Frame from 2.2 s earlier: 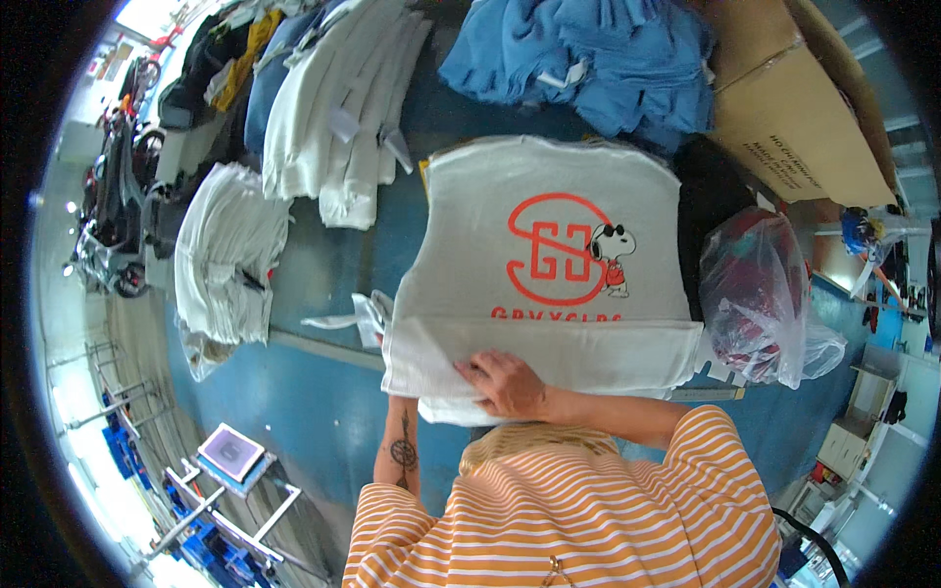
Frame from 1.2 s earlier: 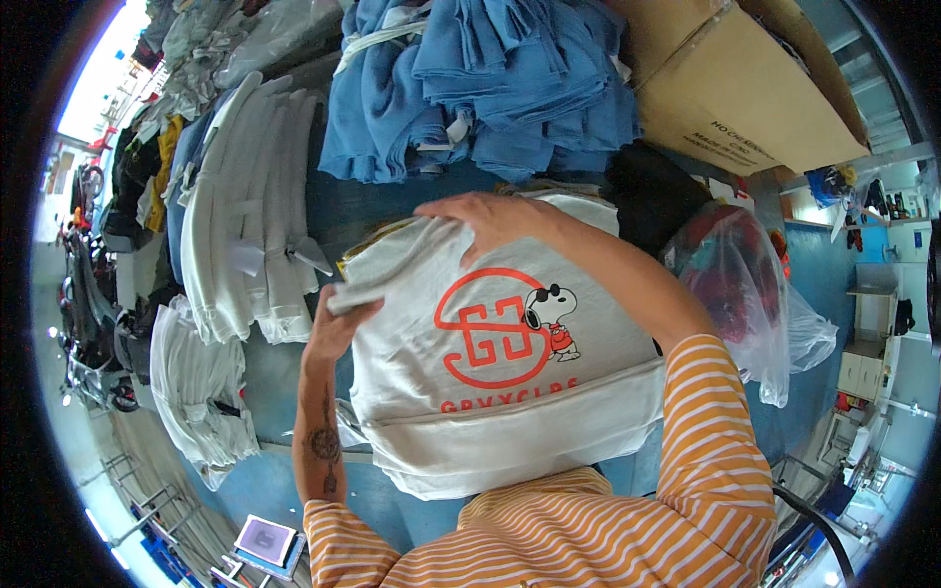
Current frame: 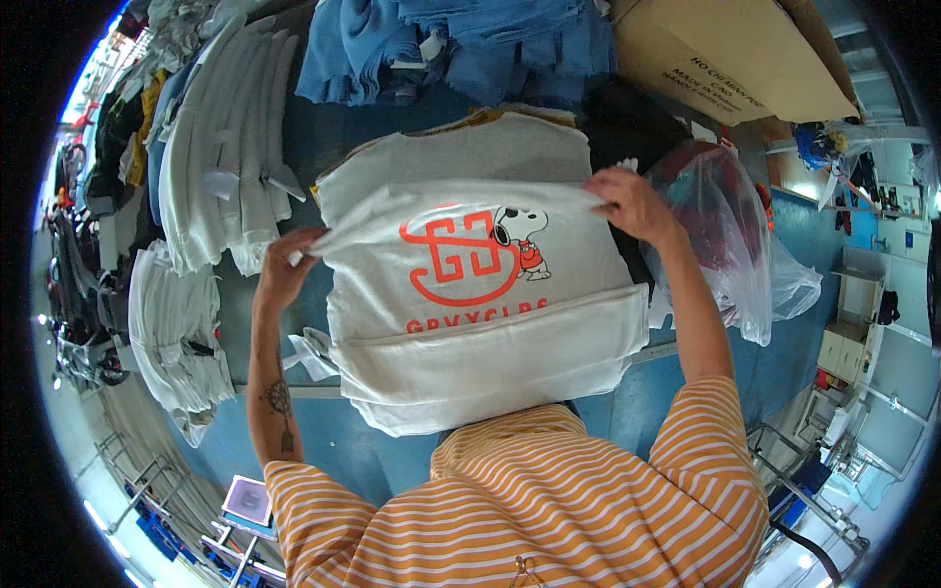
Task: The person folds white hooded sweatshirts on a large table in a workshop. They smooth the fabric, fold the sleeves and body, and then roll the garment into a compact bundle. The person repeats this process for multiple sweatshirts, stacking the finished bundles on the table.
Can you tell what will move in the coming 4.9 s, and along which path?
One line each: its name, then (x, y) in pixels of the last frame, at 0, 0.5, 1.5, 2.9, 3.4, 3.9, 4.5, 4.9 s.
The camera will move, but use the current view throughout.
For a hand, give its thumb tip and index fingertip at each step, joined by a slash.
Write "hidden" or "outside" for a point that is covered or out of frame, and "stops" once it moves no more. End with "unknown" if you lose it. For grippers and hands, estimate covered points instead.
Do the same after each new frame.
white printed sweatshirt panels: (478, 287) (477, 301) (477, 297) (488, 297) (487, 315) (491, 361) (481, 366) (384, 450)
left hand: (321, 255)/(324, 237) (353, 314)/(359, 303) (352, 335)/(360, 327) (386, 271)/(372, 241) (348, 295)/(345, 270) (402, 413)/(401, 395) (377, 382)/(373, 342) (284, 435)/(279, 404)
right hand: (591, 212)/(588, 193) (596, 266)/(580, 247) (388, 300)/(381, 282) (572, 225)/(569, 194) (614, 240)/(610, 217) (617, 370)/(619, 350) (605, 347)/(600, 308) (520, 469)/(509, 447)

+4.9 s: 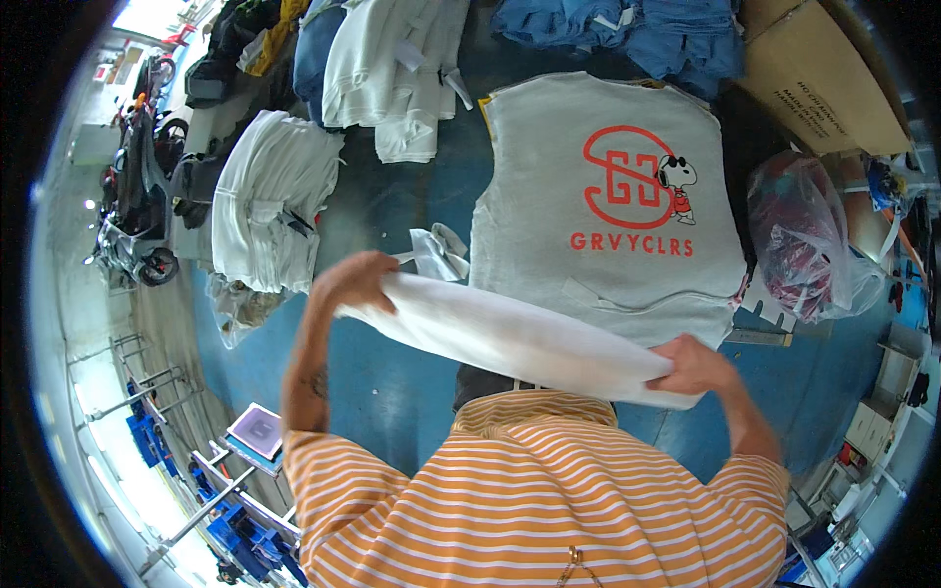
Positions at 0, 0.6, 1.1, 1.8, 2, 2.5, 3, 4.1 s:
white printed sweatshirt panels: (522, 338) (386, 234) (368, 227) stops
white fabric tie with white tag: (434, 253) (434, 253) (453, 254) (450, 269) (454, 288) (429, 278) (381, 273) (410, 282)
left hand: (390, 311)/(395, 278) (345, 137)/(346, 122) (388, 294)/(389, 286) (356, 304)/(365, 305) (334, 294)/(342, 294) (311, 296)/(321, 299) (409, 266)/(427, 261) (416, 281)/(410, 290)
right hand: (650, 389)/(640, 367) (435, 304)/(450, 293) (424, 296)/(435, 290) (476, 268)/(481, 264) (514, 289)/(518, 284) (473, 265)/(481, 265) (367, 281)/(371, 261) (423, 292)/(418, 275)

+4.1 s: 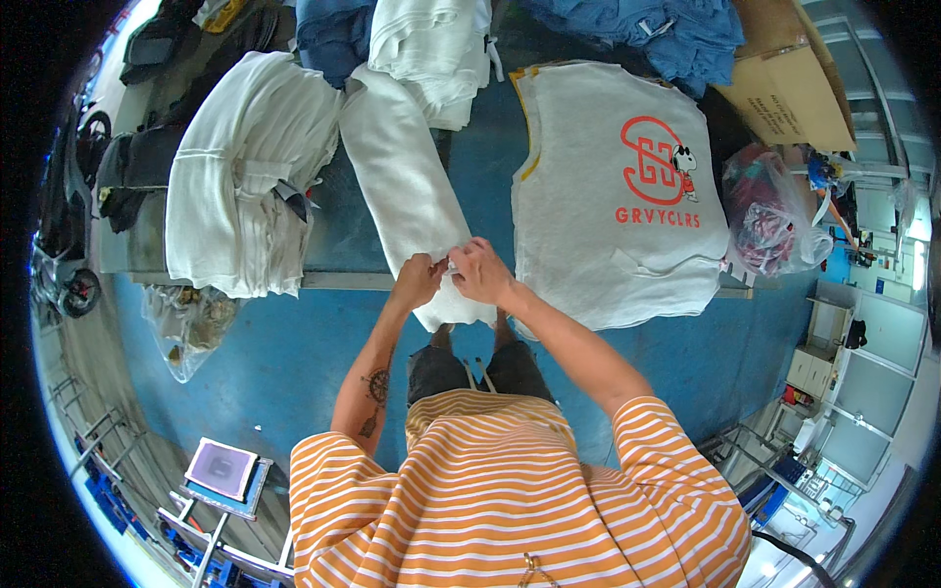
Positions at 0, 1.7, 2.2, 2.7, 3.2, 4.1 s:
white printed sweatshirt panels: (409, 191) (409, 191) (409, 191) (409, 191) (401, 202) (396, 291)
white fabric tie with white tag: (445, 266) (447, 267) (445, 265) (449, 268) (447, 279) (436, 363)
left hand: (444, 266)/(435, 277) (455, 268)/(451, 270) (444, 271)/(433, 260) (451, 278)/(448, 272) (426, 287)/(406, 282) (385, 476)/(369, 376)
right hand: (459, 277)/(452, 258) (452, 277)/(444, 250) (456, 261)/(454, 254) (457, 266)/(458, 267) (456, 288)/(472, 264) (476, 52)/(414, 66)

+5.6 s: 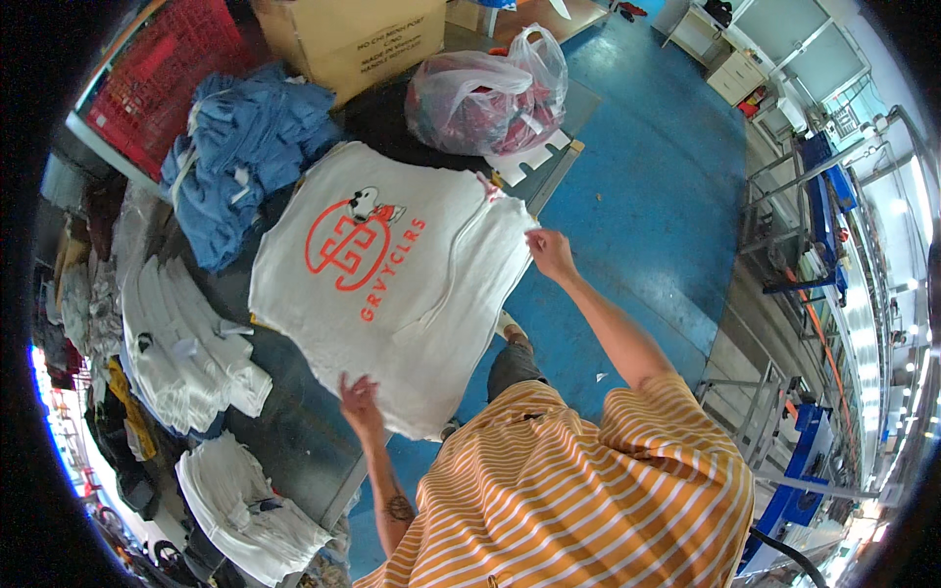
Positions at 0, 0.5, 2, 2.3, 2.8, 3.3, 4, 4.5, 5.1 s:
white printed sweatshirt panels: (390, 279) (393, 270) (393, 270) (393, 270) (393, 270) (393, 270) (393, 270) (393, 270) (407, 266)
white fabric tie with pink tag: (456, 257) (472, 227) (488, 248) (488, 241) (488, 239) (484, 241) (313, 452) (306, 452) (309, 428)
left hand: (366, 384)/(343, 370) (487, 245)/(488, 243) (475, 236)/(470, 226) (469, 238)/(463, 227) (468, 232)/(458, 223) (465, 236)/(454, 228) (295, 466)/(283, 451) (297, 448)/(287, 455) (465, 236)/(459, 215)
right hand: (531, 242)/(528, 234) (495, 211)/(494, 206) (500, 224)/(499, 222) (500, 215)/(487, 212) (499, 214)/(485, 215) (497, 218)/(479, 215) (506, 248)/(494, 246) (519, 220)/(516, 208) (480, 219)/(487, 199)

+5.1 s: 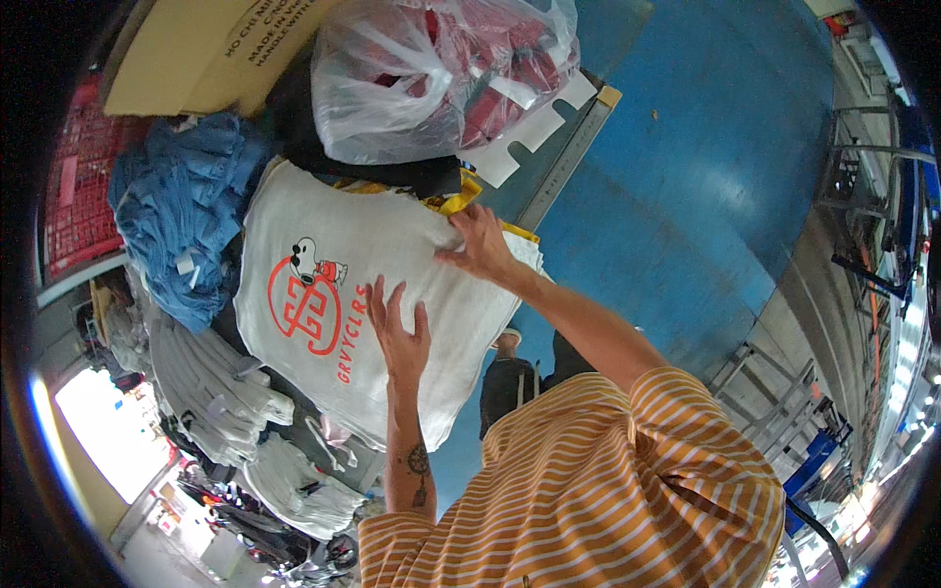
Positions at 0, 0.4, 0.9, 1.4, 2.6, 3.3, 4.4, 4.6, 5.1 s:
white printed sweatshirt panels: (375, 309) (375, 311) (378, 317) (375, 319) (373, 314) (348, 347) (341, 322) (336, 331) (339, 316)
left hand: (416, 305)/(403, 283) (418, 274)/(435, 248) (405, 283)/(412, 270) (388, 289)/(397, 282) (426, 446)/(422, 423) (378, 463)/(374, 453) (331, 433)/(343, 426) (352, 431)/(335, 442) (382, 415)/(355, 408)
right hand: (444, 255)/(453, 220) (452, 284)/(437, 261) (456, 269)/(434, 241) (451, 297)/(448, 280) (498, 297)/(493, 278) (429, 207)/(419, 216) (449, 171)/(447, 168) (410, 262)/(394, 234) (442, 304)/(398, 283)

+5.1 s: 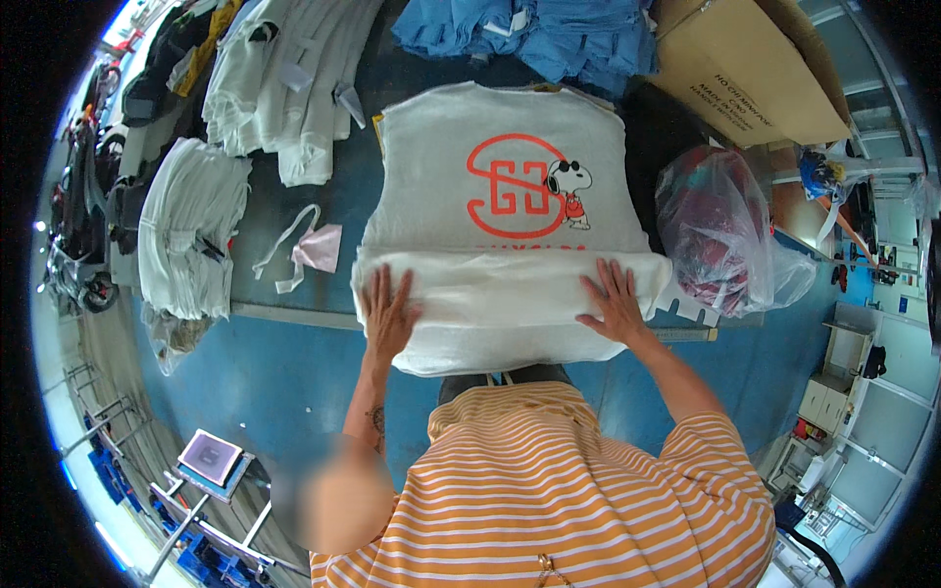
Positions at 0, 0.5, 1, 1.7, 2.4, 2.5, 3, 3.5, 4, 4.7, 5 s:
white printed sweatshirt panels: (507, 220) (499, 222) (504, 210) (516, 190) (513, 207) (508, 206) (525, 227) (519, 249) (518, 245) stops
left hand: (414, 307)/(404, 275) (372, 316)/(383, 322) (365, 239)/(379, 234) (415, 137)/(411, 130) (395, 123)/(390, 124) (396, 120)/(391, 119) (370, 193)/(395, 179) (387, 246)/(404, 234) (455, 247)/(465, 219) (447, 202)/(439, 204) (438, 223)/(447, 214)
right hand: (582, 318)/(585, 277) (425, 345)/(409, 306) (424, 333)/(402, 291) (515, 110)/(509, 75) (597, 141)/(597, 129) (595, 136)/(600, 126) (634, 194)/(616, 174) (616, 247)/(599, 230) (582, 201)/(585, 178) (545, 223)/(549, 201) (604, 214)/(601, 200)

